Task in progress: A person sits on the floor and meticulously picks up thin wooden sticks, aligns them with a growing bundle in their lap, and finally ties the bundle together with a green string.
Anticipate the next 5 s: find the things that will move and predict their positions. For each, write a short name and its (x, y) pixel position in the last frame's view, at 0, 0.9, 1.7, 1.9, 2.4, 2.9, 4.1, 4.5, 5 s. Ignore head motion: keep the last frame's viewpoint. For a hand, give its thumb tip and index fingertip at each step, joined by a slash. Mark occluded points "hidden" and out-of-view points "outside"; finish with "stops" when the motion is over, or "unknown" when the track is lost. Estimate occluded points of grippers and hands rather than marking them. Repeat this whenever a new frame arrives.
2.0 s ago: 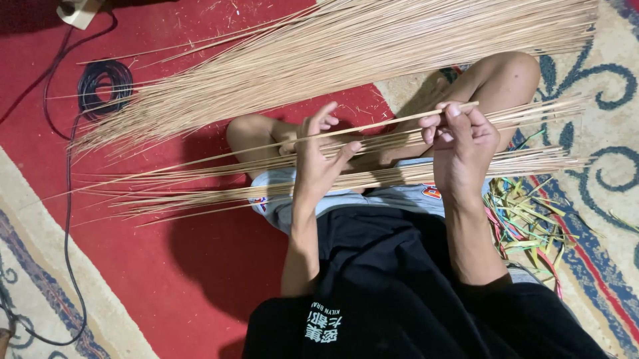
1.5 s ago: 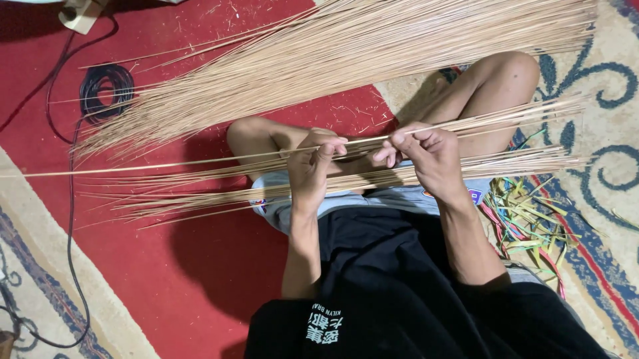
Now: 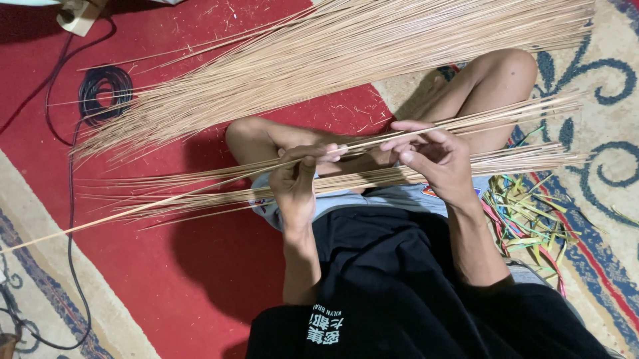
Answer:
thin wooden stick: (222, 182) (228, 164) (220, 168) (219, 166) (231, 165) (240, 172) hidden hidden hidden
left hand: (305, 156)/(323, 153) (321, 145)/(334, 142) (355, 147)/(354, 143) (320, 144)/(335, 139) (319, 146)/(330, 140) (317, 149)/(328, 142) (311, 108)/(308, 97) (294, 104)/(290, 83) (256, 96)/(212, 85)
right hand: (399, 156)/(397, 123) (447, 115)/(426, 135) (384, 138)/(386, 153) (411, 128)/(407, 134) (396, 132)/(403, 130) (407, 134)/(416, 133) (378, 76)/(378, 65) (376, 63)/(380, 63) (436, 21)/(472, 27)

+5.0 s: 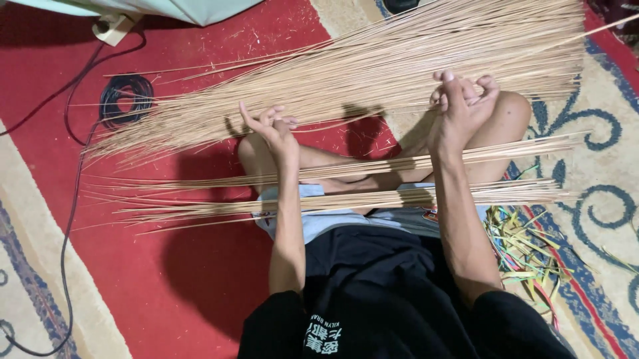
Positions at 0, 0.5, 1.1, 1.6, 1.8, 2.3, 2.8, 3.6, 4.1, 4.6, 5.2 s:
thin wooden stick: (454, 87) (437, 142) (465, 172) (467, 192) (464, 187) (465, 181) (461, 180) (461, 190) (463, 189) (458, 185) (449, 187)
left hand: (277, 118)/(238, 104) (258, 139)/(238, 130) (319, 169)/(339, 162) (346, 182)/(357, 180) (326, 184)/(331, 182) (332, 189)/(339, 183) (332, 192)/(339, 187) (334, 188)/(344, 189) (345, 192)/(350, 186) (335, 188)/(345, 195) (344, 189)/(352, 189)
right hand: (452, 70)/(484, 78) (487, 133)/(492, 131) (387, 169)/(385, 160) (358, 186)/(359, 184) (375, 177)/(376, 177) (371, 181)/(370, 179) (372, 185)/(371, 182) (373, 187)/(370, 186) (369, 191)/(370, 191) (381, 183)/(376, 180) (378, 186)/(374, 195)

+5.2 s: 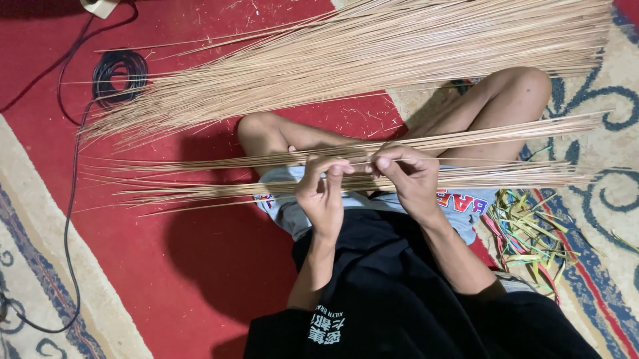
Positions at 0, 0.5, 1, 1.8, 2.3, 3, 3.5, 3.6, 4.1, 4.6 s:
thin wooden stick: (454, 159) (439, 141) (423, 155) (392, 157) (393, 154) (371, 138) (368, 135) (322, 151) (314, 160) (317, 156)
left hand: (340, 163)/(349, 162) (324, 156)/(344, 156) (322, 161)/(339, 173) (345, 162)/(351, 159) (346, 161)/(354, 159) (301, 152)/(317, 154) (299, 149)/(313, 150) (318, 147)/(327, 148) (329, 154)/(347, 157) (329, 152)/(348, 147)
right hand: (377, 158)/(373, 168) (399, 141)/(386, 139) (380, 158)/(371, 155) (373, 170)/(373, 153) (370, 169)/(371, 169) (412, 147)/(413, 160) (412, 123)/(397, 122) (401, 130)/(390, 130) (386, 147)/(379, 146) (401, 144)/(391, 138)

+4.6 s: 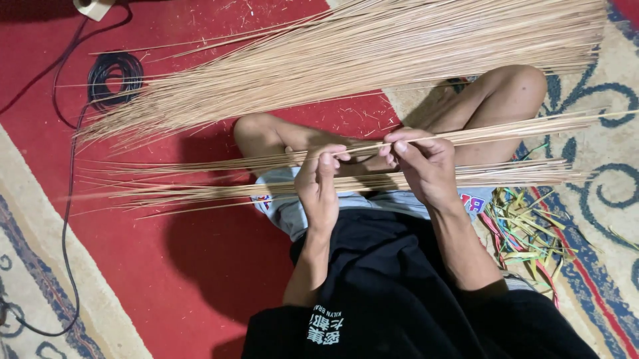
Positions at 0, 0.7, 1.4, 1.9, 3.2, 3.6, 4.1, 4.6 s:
thin wooden stick: (315, 158) (304, 166) (279, 178) (280, 176) (327, 158) (332, 158) (327, 159) (346, 164)
left hand: (326, 153)/(346, 148) (315, 160)/(338, 161) (344, 160)/(362, 159) (341, 158)/(360, 158) (307, 155)/(330, 159) (304, 157)/(326, 160) (290, 153)/(318, 157) (343, 162)/(359, 159)
right hand: (398, 144)/(389, 138) (393, 154)/(386, 149) (387, 156)/(384, 155) (384, 154)/(378, 154) (411, 149)/(399, 147) (415, 147)/(407, 143) (410, 153)/(408, 140) (409, 143)/(403, 138)

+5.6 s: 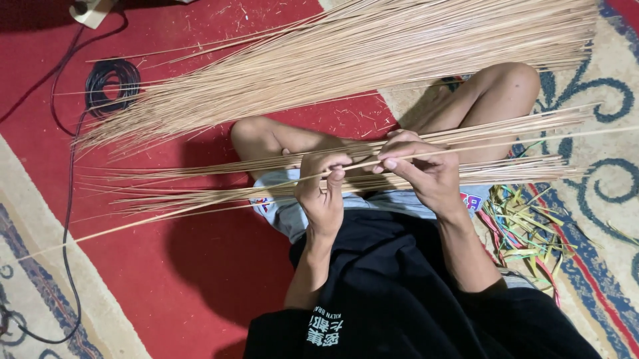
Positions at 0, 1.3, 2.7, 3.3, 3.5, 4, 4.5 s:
thin wooden stick: (315, 177) (294, 170) (282, 171) (277, 173) (276, 172) (275, 171) (254, 168)
left hand: (340, 166)/(348, 159) (316, 166)/(331, 158) (321, 158)/(345, 159) (326, 159)/(345, 156) (322, 159)/(341, 153) (320, 157)/(340, 152) (335, 152)/(347, 154)
right hand: (385, 160)/(380, 160) (410, 152)/(405, 150) (398, 159)/(402, 135) (393, 156)/(388, 157) (388, 164)/(387, 161) (376, 174)/(386, 125) (397, 152)/(389, 148)

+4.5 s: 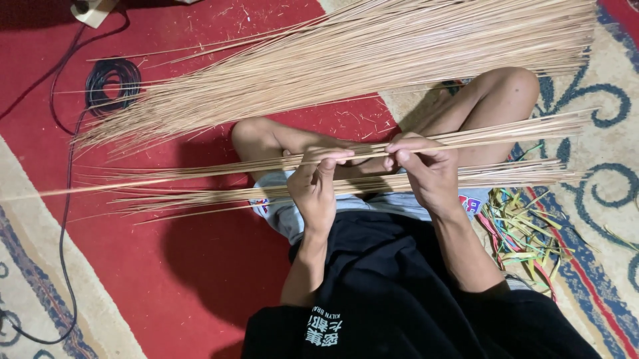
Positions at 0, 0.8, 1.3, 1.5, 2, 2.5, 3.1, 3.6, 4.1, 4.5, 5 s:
thin wooden stick: (255, 169) (251, 174) (237, 181) (232, 177) (238, 169) (243, 169) (233, 168) (232, 184) (243, 179) (235, 171) (220, 184)
left hand: (335, 153)/(348, 155) (317, 158)/(338, 158) (325, 160)/(343, 162) (326, 157)/(344, 159) (304, 160)/(327, 160) (292, 161)/(316, 160) (291, 158)/(315, 158) (310, 161)/(328, 158) (314, 159)/(328, 158) (310, 158)/(323, 157) (311, 155)/(324, 151)
right hand: (397, 153)/(389, 149) (406, 143)/(397, 133) (413, 144)/(397, 133) (421, 142)/(405, 138) (389, 165)/(386, 164) (403, 165)/(402, 152) (406, 157)/(404, 148) (420, 137)/(417, 139) (413, 144)/(411, 152) (398, 150)/(396, 161) (371, 170)/(370, 174)

